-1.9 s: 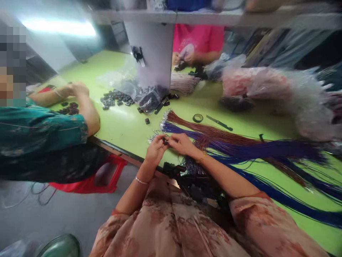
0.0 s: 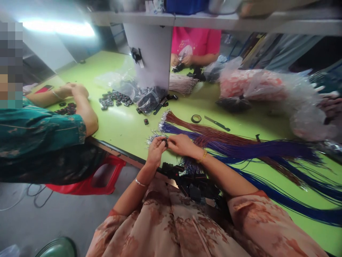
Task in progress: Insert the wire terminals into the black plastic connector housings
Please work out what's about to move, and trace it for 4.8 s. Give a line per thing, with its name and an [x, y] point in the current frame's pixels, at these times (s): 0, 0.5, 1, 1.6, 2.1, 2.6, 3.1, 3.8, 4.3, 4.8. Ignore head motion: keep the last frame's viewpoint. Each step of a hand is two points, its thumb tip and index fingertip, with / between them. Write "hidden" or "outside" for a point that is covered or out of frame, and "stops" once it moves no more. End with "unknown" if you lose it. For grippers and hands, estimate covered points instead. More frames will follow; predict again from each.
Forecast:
handful of black connector housings: [114, 99] [114, 99] [114, 99] [114, 99] [114, 99] [114, 99] [114, 99] [114, 99] [116, 98] [133, 110]
brown wire with terminal: hidden hidden [178, 118] [168, 116] [171, 137] [171, 140] [172, 140] hidden hidden hidden
left hand: [167, 140]/[164, 138] [166, 136]/[164, 135] [166, 137]/[164, 135] [166, 137]/[164, 135] [165, 138]/[165, 135] [168, 139]/[166, 137] [170, 144]/[169, 141] [134, 113]/[133, 110] [124, 92]/[117, 94] [137, 106]/[135, 104]
right hand: [168, 141]/[170, 144] [179, 121]/[180, 120] [178, 116]/[178, 118] [168, 120]/[167, 122] [171, 140]/[172, 139] [171, 141]/[171, 142] [171, 138]/[174, 143] [165, 145]/[165, 141] [164, 142]/[163, 137] [162, 142]/[162, 138]

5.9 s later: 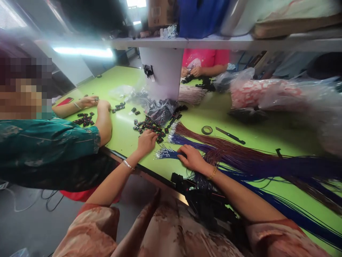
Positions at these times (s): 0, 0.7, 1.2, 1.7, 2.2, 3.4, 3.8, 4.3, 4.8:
black connector housing: hidden [157, 144] [168, 157] [168, 157] [167, 156] [170, 160] [170, 158] [171, 157] [173, 156]
blue wire with terminal: hidden [179, 151] [174, 156] [174, 157] [174, 157] [173, 161] hidden hidden hidden
purple wire with terminal: hidden hidden hidden hidden hidden hidden hidden [190, 139] [175, 147]
left hand: [157, 135]/[158, 135] [158, 145]/[156, 140] [167, 155]/[166, 150] [168, 156]/[166, 153] [166, 152]/[166, 146] [172, 158]/[169, 157] [171, 155]/[169, 153] [172, 154]/[170, 152] [173, 153]/[171, 151]
right hand: [178, 155]/[179, 154] [180, 152]/[180, 154] [174, 158]/[174, 159] [176, 158]/[176, 159] [175, 159]/[176, 160] [173, 163]/[174, 165] [187, 141]/[187, 142] [191, 139]/[191, 139] [175, 148]/[176, 149]

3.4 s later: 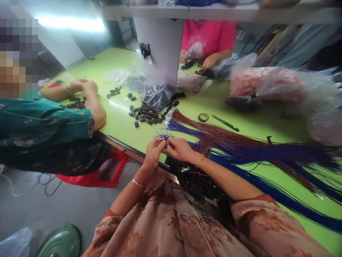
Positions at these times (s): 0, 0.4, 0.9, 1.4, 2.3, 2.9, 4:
black connector housing: [165, 143] [164, 141] [165, 140] [167, 139] [167, 140] [169, 139] [172, 138]
purple wire with terminal: hidden hidden [185, 124] [170, 130] [172, 138] [172, 139] hidden
left hand: [167, 141]/[163, 140] [166, 138]/[164, 137] [166, 137]/[165, 136] [167, 136]/[166, 134] [167, 137]/[166, 136] [170, 138]/[167, 137] [172, 134]/[170, 134]
right hand: [167, 146]/[169, 148] [183, 126]/[182, 128] [186, 124]/[186, 125] [170, 130]/[170, 132] [171, 141]/[176, 144] [172, 141]/[174, 145] [189, 117]/[189, 118]

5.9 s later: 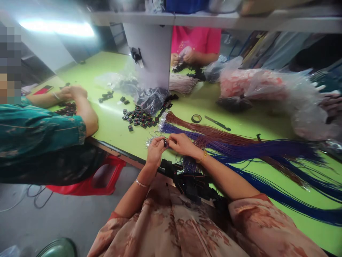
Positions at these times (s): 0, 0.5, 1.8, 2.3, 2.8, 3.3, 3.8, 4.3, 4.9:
black connector housing: hidden hidden [147, 139] [158, 141] stops
purple wire with terminal: hidden hidden hidden hidden hidden hidden hidden [176, 129] [167, 124]
left hand: [165, 140]/[163, 139] [218, 193]/[221, 181] [150, 141]/[147, 136] [158, 145]/[158, 135] [160, 146]/[159, 135] [163, 147]/[162, 138] [163, 147]/[162, 138] [161, 144]/[160, 136] [161, 140]/[160, 135]
right hand: [169, 142]/[169, 146] [169, 142]/[170, 141] [163, 140]/[164, 142] [166, 142]/[168, 147] [166, 144]/[169, 149] [165, 145]/[169, 148] [166, 144]/[168, 148] [176, 129]/[176, 128] [168, 125]/[169, 127]

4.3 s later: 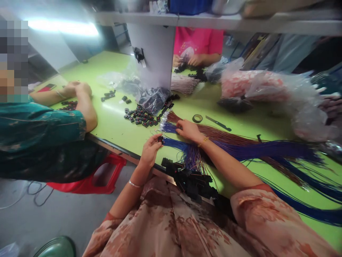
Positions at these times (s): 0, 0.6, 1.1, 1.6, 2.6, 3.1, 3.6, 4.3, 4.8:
black connector housing: [160, 139] [162, 139] [165, 140] [164, 141] [166, 138] [166, 140] [165, 138] [166, 140] [167, 141]
purple wire with terminal: [177, 128] [169, 123] [169, 137] [169, 140] hidden hidden hidden hidden hidden
brown wire with terminal: hidden hidden hidden hidden [181, 121] [175, 116] [169, 132] [172, 138] [171, 139]
left hand: [162, 143]/[161, 135] [162, 138]/[161, 134] [163, 139]/[162, 134] [164, 139]/[163, 135] [167, 138]/[165, 134] [167, 138]/[166, 135] [165, 138]/[163, 134] [165, 139]/[164, 135] [169, 142]/[166, 137]
right hand: [177, 129]/[177, 128] [170, 124]/[170, 126] [169, 140]/[170, 140] [170, 142]/[172, 143] [182, 121]/[181, 121] [176, 117]/[175, 118] [169, 133]/[170, 136] [172, 138]/[174, 142] [172, 140]/[174, 143]

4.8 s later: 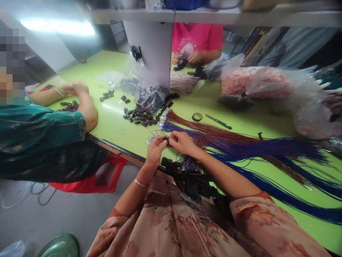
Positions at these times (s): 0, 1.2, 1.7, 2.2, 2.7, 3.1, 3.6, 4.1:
black connector housing: hidden hidden [133, 128] [150, 139] [160, 142] [162, 142] [162, 142] [164, 145]
blue wire with terminal: hidden hidden hidden [166, 134] [166, 140] [167, 141] [167, 141] [167, 145]
left hand: [168, 142]/[165, 137] [140, 126]/[143, 120] [138, 129]/[137, 125] [150, 137]/[148, 133] [160, 138]/[159, 138] [162, 138]/[160, 137] [162, 138]/[161, 137] [166, 140]/[163, 141]
right hand: [171, 140]/[173, 143] [169, 140]/[169, 140] [172, 140]/[172, 142] [168, 137]/[168, 139] [168, 142]/[170, 145] [169, 143]/[171, 146] [168, 144]/[170, 147] [168, 146]/[169, 149]

